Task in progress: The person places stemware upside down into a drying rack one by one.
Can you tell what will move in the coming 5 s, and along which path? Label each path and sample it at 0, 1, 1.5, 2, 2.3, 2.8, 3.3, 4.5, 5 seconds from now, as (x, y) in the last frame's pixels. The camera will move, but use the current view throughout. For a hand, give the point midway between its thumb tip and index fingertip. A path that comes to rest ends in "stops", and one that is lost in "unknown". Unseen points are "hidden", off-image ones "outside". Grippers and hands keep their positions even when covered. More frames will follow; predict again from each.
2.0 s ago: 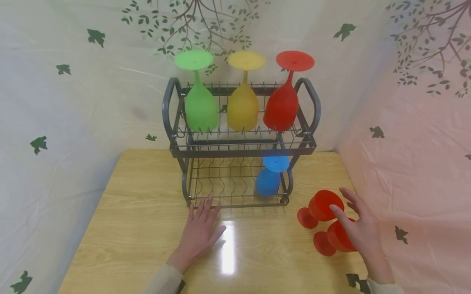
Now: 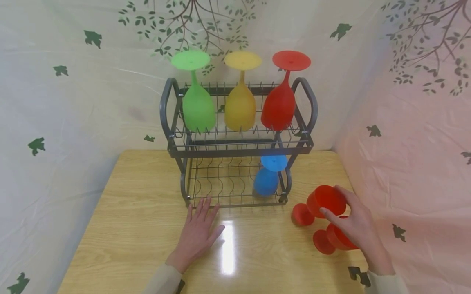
red plastic wine glass: (321, 203) (295, 204) (270, 207) (252, 210) (248, 210) (240, 209) (229, 205) (217, 195) (217, 195)
left hand: (221, 214) (232, 209) (248, 209) (251, 211) (250, 211) (241, 208) (226, 202) (202, 190) (200, 191)
right hand: (329, 197) (307, 197) (277, 199) (256, 204) (250, 205) (251, 204) (255, 205) stops

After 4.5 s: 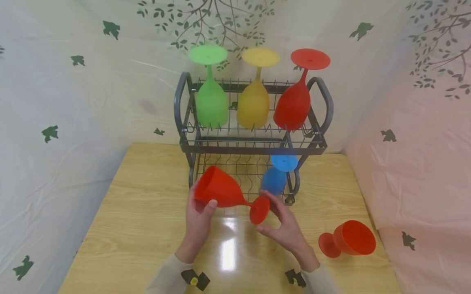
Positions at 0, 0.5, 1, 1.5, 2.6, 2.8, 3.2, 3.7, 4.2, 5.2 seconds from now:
red plastic wine glass: (227, 192) (227, 192) (234, 197) (235, 201) (227, 198) (227, 198) (235, 199) (239, 199) (240, 199) (252, 187)
left hand: (212, 186) (210, 187) (211, 187) (216, 192) (205, 194) (206, 194) (212, 194) (217, 194) (216, 194) (218, 210)
right hand: (260, 208) (262, 206) (267, 206) (268, 208) (261, 203) (256, 203) (248, 203) (244, 200) (243, 201) (253, 189)

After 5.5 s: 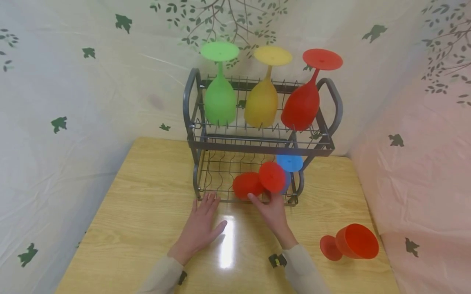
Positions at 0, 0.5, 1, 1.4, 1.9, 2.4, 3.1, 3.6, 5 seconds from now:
red plastic wine glass: (255, 183) (251, 179) (248, 177) stops
right hand: (255, 185) (252, 181) (249, 177) (249, 176) (255, 178) (271, 189) (313, 198) (350, 211) (366, 226)

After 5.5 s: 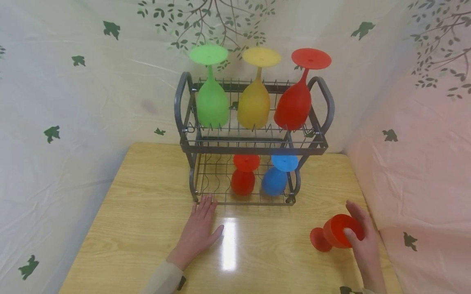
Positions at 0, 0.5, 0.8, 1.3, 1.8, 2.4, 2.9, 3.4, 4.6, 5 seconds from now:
red plastic wine glass: (338, 233) (337, 232) (337, 232) (338, 232) (337, 225) (323, 216) (301, 211) (286, 211) (257, 210) (258, 211)
right hand: (348, 214) (349, 225) (346, 229) (340, 230) (338, 224) (324, 215) (302, 209) (284, 208) (253, 210) (249, 212)

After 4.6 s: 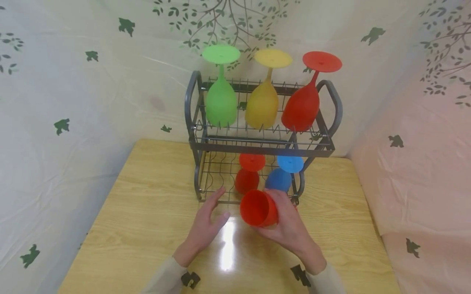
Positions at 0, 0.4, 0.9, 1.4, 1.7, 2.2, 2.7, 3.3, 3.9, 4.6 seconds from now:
red plastic wine glass: (262, 209) (262, 210) (262, 211) (262, 211) (261, 212) (257, 211) (253, 209) (250, 206) (249, 203) (254, 202)
left hand: (228, 200) (231, 199) (235, 201) (245, 205) (246, 207) (238, 207) (230, 205) (226, 202) (225, 199) (229, 198)
right hand: (258, 209) (254, 211) (250, 211) (248, 212) (248, 213) (264, 206) (292, 201) (295, 199) (289, 200) (275, 202)

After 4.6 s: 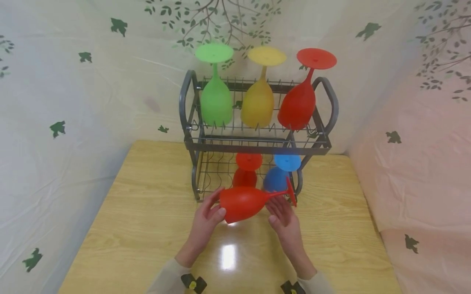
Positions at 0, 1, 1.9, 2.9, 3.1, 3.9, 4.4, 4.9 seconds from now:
red plastic wine glass: (251, 202) (250, 201) (245, 192) (227, 181) (224, 179) (217, 178) stops
left hand: (226, 197) (225, 197) (208, 210) (204, 211) (204, 211) unknown
right hand: (272, 201) (258, 200) (252, 192) (229, 183) (223, 181) (215, 177) stops

